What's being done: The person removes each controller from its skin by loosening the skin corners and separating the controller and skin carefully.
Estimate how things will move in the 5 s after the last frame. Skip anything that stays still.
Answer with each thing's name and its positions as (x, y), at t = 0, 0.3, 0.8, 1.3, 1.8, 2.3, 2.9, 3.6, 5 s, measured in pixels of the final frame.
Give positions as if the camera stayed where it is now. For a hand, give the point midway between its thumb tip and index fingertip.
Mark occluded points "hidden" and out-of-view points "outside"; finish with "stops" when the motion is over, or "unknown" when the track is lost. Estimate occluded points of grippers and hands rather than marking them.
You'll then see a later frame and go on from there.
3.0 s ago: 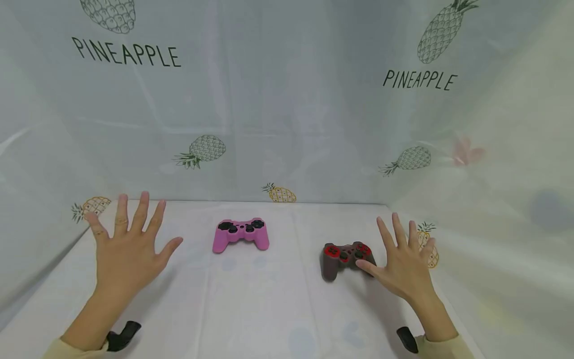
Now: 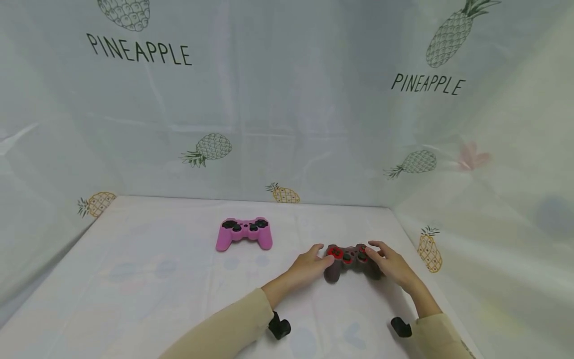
red game controller in gray skin: (351, 256) (351, 256) (349, 256) (336, 255) (313, 256) (291, 256) (279, 258) (269, 263) (269, 269)
left hand: (331, 253) (334, 254) (333, 257) (318, 253) (295, 254) (273, 254) (259, 255) (249, 263) (256, 267)
right hand: (371, 249) (368, 249) (365, 252) (353, 252) (331, 253) (310, 254) (297, 257) (290, 263) (290, 268)

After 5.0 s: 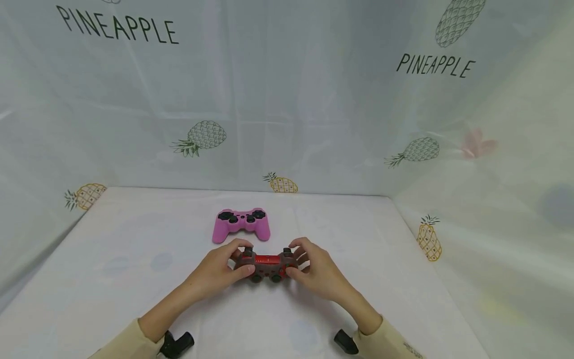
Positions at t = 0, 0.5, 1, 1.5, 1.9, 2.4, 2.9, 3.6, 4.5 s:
left hand: (253, 261) (254, 272) (254, 276) (254, 280) (251, 275) (251, 277) (252, 276) (253, 275) (257, 277)
right hand: (289, 263) (290, 268) (287, 268) (285, 261) (281, 264) (281, 267) (281, 267) (279, 269) (284, 261)

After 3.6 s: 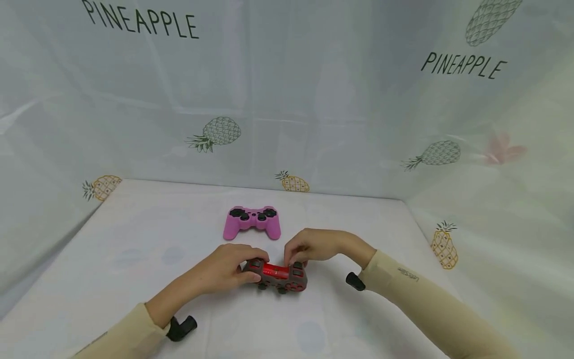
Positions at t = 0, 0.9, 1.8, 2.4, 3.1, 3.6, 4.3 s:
right hand: (290, 270) (295, 262) (307, 270) (295, 266) (298, 274) (295, 276) (297, 266)

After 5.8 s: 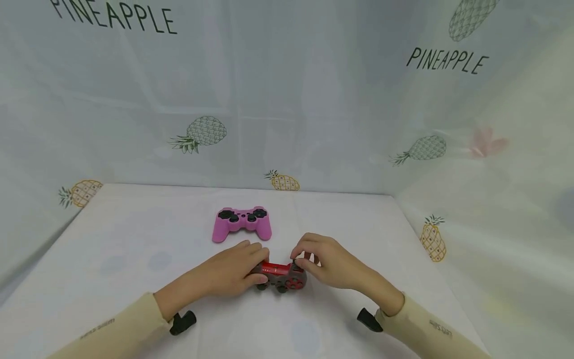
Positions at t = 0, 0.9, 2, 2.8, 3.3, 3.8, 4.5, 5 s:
right hand: (296, 266) (291, 273) (294, 270) (292, 269) (298, 265) (301, 262) (314, 274) (314, 271)

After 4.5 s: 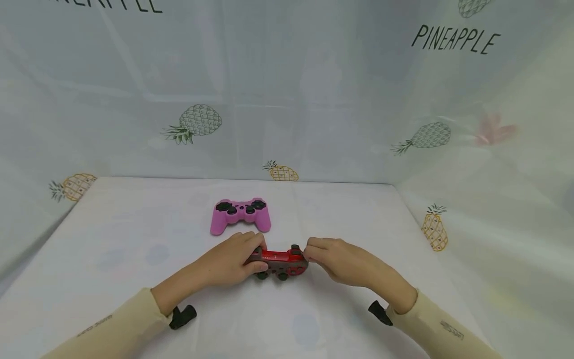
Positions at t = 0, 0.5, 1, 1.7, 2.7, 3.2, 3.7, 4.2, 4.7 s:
right hand: (313, 269) (313, 265) (306, 267) (310, 272) (320, 277) (316, 276) (312, 271) (278, 261) (277, 270)

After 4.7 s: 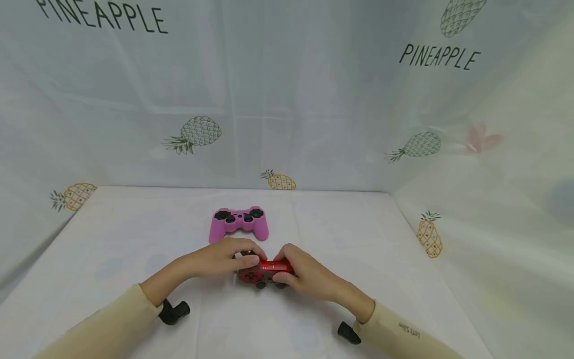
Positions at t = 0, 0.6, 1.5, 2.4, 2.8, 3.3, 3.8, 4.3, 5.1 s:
left hand: (261, 265) (259, 272) (251, 279) (246, 278) (237, 281) (235, 281) (243, 264) (252, 273) (251, 271)
right hand: (276, 275) (277, 282) (275, 287) (274, 286) (272, 283) (271, 278) stops

